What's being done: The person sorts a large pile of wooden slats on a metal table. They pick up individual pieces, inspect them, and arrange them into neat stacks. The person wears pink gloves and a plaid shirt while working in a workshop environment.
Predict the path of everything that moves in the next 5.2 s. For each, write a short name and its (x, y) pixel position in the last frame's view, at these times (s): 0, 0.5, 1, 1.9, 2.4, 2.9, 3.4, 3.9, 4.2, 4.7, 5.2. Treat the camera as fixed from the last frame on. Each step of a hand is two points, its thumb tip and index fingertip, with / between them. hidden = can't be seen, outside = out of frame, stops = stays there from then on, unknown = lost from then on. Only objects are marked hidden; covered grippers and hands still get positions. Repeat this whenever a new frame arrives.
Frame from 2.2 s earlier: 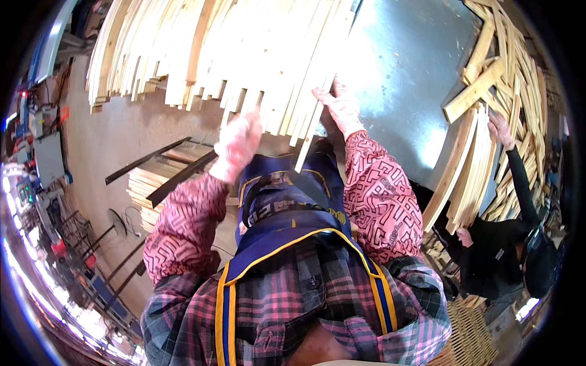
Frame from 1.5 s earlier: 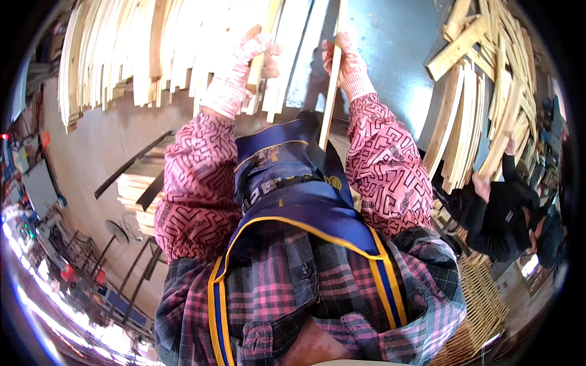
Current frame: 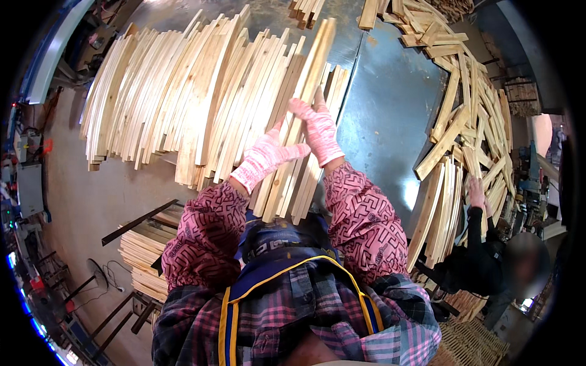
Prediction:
thin wooden slat: (299, 119) (295, 123) (260, 109) (255, 116) (250, 119) (227, 116) (226, 119) hidden hidden hidden hidden
wooden slat: (291, 114) (313, 87) (249, 119) (239, 114) (236, 117) (221, 114) (222, 114) hidden hidden hidden hidden
bundle of wooden slats: (209, 96) (209, 96) (201, 97) (218, 110) (227, 115) (218, 112) (218, 114) (234, 106) (228, 119) (222, 120) (230, 23)
small bundle of wooden slats: (428, 210) (428, 210) (428, 210) (428, 210) (428, 210) (428, 210) (376, 176) (260, 120) (246, 132) (227, 113) (221, 64)
left hand: (303, 149)/(282, 125) (268, 104)/(271, 95) (203, 131)/(189, 111) (215, 122)/(213, 111) (218, 128)/(222, 118) (233, 133)/(208, 99) (232, 132)/(208, 97) (250, 121)/(219, 97) (245, 112)/(209, 82) (219, 114)/(196, 107) (217, 141)/(141, 97)
right hand: (293, 102)/(319, 91) (319, 110)/(313, 97) (241, 93)/(247, 90) (249, 106)/(249, 103) (235, 106)/(248, 100) (269, 132)/(289, 112) (365, 212)/(389, 201) (245, 144)/(276, 122) (260, 152)/(261, 142) (216, 117)/(253, 106) (256, 93)/(264, 77)

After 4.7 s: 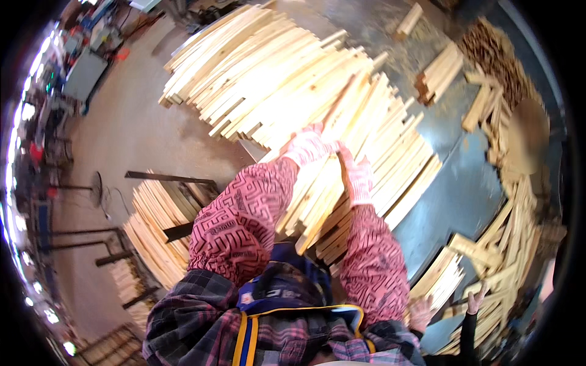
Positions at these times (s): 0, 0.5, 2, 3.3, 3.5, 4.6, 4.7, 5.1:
bundle of wooden slats: (337, 151) (447, 102) (156, 238) hidden hidden hidden hidden hidden
small bundle of wooden slats: (353, 151) (462, 143) hidden hidden hidden hidden hidden hidden
wide bundle of wooden slats: (438, 282) (438, 282) (438, 282) (374, 292) (385, 247) (351, 221) stops
left hand: (345, 146)/(319, 123) (393, 191)/(346, 88) (187, 267)/(187, 260) (360, 311)/(370, 268) (342, 275)/(352, 220) (223, 175)/(228, 171) (241, 227)/(244, 222) (291, 264)/(279, 257)
right hand: (343, 148)/(370, 157) (424, 165)/(429, 153) (208, 270)/(212, 255) (384, 321)/(382, 308) (383, 287)/(384, 277) (361, 230)/(371, 231) (373, 259)/(378, 261) (356, 258)/(357, 258)

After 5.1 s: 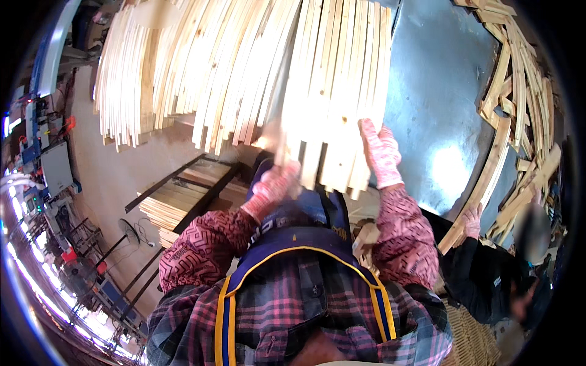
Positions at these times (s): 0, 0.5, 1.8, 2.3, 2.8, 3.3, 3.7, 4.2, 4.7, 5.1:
wide bundle of wooden slats: (337, 91) (348, 83) (223, 57) (211, 54) (211, 54) (211, 54) (211, 54) (211, 54) hidden hidden
bundle of wooden slats: (485, 178) (485, 178) (485, 178) (467, 149) (425, 142) (429, 134) (427, 116) (388, 97) (251, 42) (285, 12)
wooden slat: hidden hidden (501, 82) (501, 82) (501, 82) (501, 82) (501, 82) (501, 82) (501, 82) (519, 81)
left hand: (296, 164)/(285, 166) (326, 83)/(291, 69) (165, 62)/(153, 52) (407, 152)/(417, 131) (419, 118)/(407, 90) (408, 135)/(392, 103) (358, 149)/(347, 125) (370, 131)/(355, 74) (244, 90)/(206, 59) (326, 64)/(305, 27)
right hand: (361, 122)/(366, 125) (382, 94)/(395, 91) (291, 97)/(306, 79) (424, 159)/(454, 156) (428, 127)/(429, 124) (406, 148)/(413, 143) (398, 135)/(408, 131) (401, 131)/(395, 136) (375, 142)/(372, 137) (458, 83)/(472, 91)

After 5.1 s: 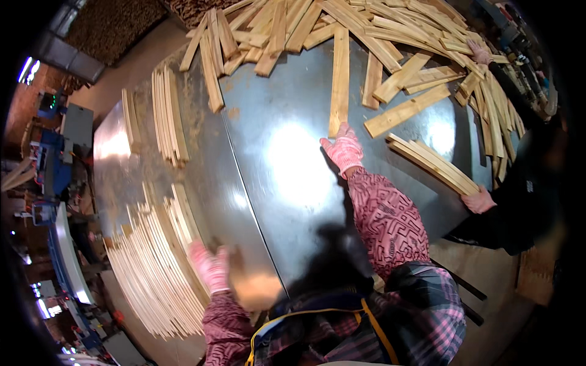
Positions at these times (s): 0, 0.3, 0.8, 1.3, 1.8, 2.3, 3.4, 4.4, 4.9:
wooden slat: (340, 82) (335, 85) (300, 102) (301, 102) (290, 106) (274, 128) (275, 134) (275, 130) (267, 130)
wooden slat: (362, 32) (362, 32) (352, 44) (307, 106) (296, 114) (279, 130) (280, 135) (281, 132) (274, 132)
wooden slat: (374, 78) (374, 78) (374, 78) (374, 78) (324, 69) (283, 138) (284, 133) (285, 129) (278, 129)
bunch of wooden slats: hidden hidden hidden (364, 40) (364, 40) (364, 40) (389, 56) (288, 113) (277, 110)
wooden slat: hidden hidden hidden hidden hidden hidden hidden (314, 25) (324, 36)
wooden slat: hidden hidden hidden hidden hidden hidden hidden (327, 24) (334, 34)
left hand: (224, 248)/(196, 238) (312, 150)/(309, 151) (297, 163)/(290, 155) (299, 179)/(282, 157) (296, 187)/(279, 166) (294, 207)/(267, 189) (323, 177)/(315, 153) (301, 184)/(279, 152) (299, 175)/(278, 147)
right hand: (323, 146)/(344, 128) (334, 140)/(332, 134) (359, 74)/(363, 70) (376, 55)/(388, 53) (312, 58)/(337, 44) (298, 162)/(299, 153) (407, 90)/(407, 82) (305, 62)/(312, 54) (350, 73)/(348, 61)

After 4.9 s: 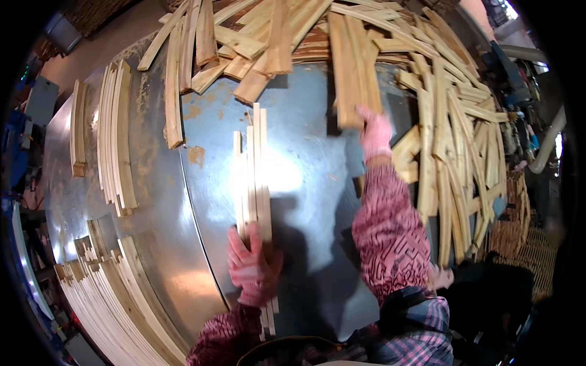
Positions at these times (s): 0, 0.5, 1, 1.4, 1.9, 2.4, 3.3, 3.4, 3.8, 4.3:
wooden slat: (240, 197) (241, 235) hidden hidden hidden hidden hidden hidden hidden hidden
wooden slat: (249, 201) (250, 235) hidden hidden hidden hidden hidden hidden hidden hidden
wooden slat: (255, 197) (256, 231) hidden hidden hidden hidden hidden hidden hidden hidden
bunch of wooden slats: (262, 192) (272, 299) (272, 299) (272, 299) (258, 305) (271, 328) (241, 322) (209, 332) (200, 327) (200, 327)
wooden slat: (344, 69) (303, 268) (308, 284) (216, 260) (244, 287) (250, 329) hidden hidden hidden hidden
wooden slat: (359, 69) (368, 235) (318, 287) (226, 264) (250, 287) (260, 329) hidden hidden hidden hidden
wooden slat: (371, 78) (351, 288) (351, 288) (324, 255) (280, 288) (294, 333) hidden hidden hidden hidden
bundle of wooden slats: (373, 257) (373, 257) (373, 257) (373, 257) (373, 257) (373, 257) (377, 264) (375, 256) (330, 273) (261, 301)
left hand: (275, 255)/(253, 226) (292, 277)/(304, 268) (316, 286)/(309, 267) (241, 291)/(210, 254) (280, 252)/(244, 228) (229, 283)/(242, 267) (259, 330)/(238, 320) (224, 320)/(208, 313) (299, 316)/(271, 301) (255, 331)/(238, 318)
right hand: (359, 123)/(361, 107) (378, 295)/(357, 285) (317, 326)/(313, 310) (285, 256)/(320, 227) (294, 253)/(292, 252) (285, 295)/(294, 272) (372, 295)/(398, 272) (380, 290)/(412, 264) (328, 302)/(350, 270) (268, 319)/(275, 304)

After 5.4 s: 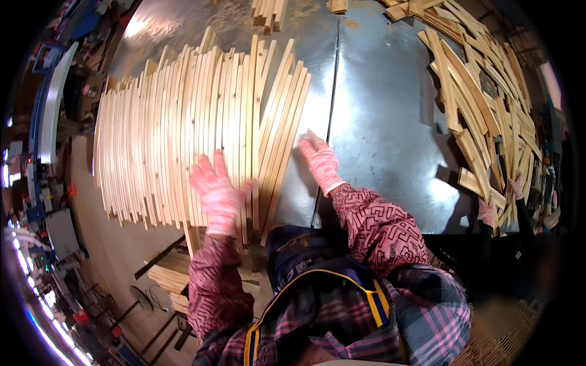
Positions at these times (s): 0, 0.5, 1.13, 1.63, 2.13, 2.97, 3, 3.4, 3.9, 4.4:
wooden slat: hidden (415, 62) (404, 83) (356, 82) (358, 94) (360, 75) (359, 74) (354, 79) (351, 81) (347, 89)
pair of wooden slats: hidden hidden (407, 81) (394, 61) (357, 101) (359, 81) (359, 80) (356, 84) (355, 86) (353, 96)
wooden slat: hidden hidden (449, 99) (449, 99) (429, 99) (377, 83) (376, 82) (369, 85) (364, 88) (358, 103)
wooden slat: hidden hidden (450, 115) (450, 115) (450, 115) (413, 83) (415, 83) (415, 96) (370, 91) (363, 109)
wooden slat: hidden hidden (480, 82) (480, 82) (480, 82) (480, 82) (480, 82) (480, 82) (472, 53) (468, 74)
wooden slat: hidden hidden (461, 66) (461, 66) (461, 66) (461, 66) (461, 66) (461, 66) (461, 66) (432, 36)
left hand: (250, 184)/(218, 152) (254, 198)/(221, 162) (392, 116)/(390, 113) (352, 127)/(339, 103) (363, 138)/(337, 110) (365, 121)/(349, 84) (365, 119)/(350, 82) (365, 115)/(352, 80) (371, 126)/(352, 88) (387, 66)/(385, 40)
right hand: (296, 142)/(305, 133) (310, 120)/(325, 100) (410, 115)/(430, 98) (381, 112)/(402, 91) (404, 127)/(419, 112) (416, 106)/(420, 101) (416, 103)/(421, 97) (416, 157)/(438, 139) (398, 68)/(414, 68) (455, 107)/(441, 95)

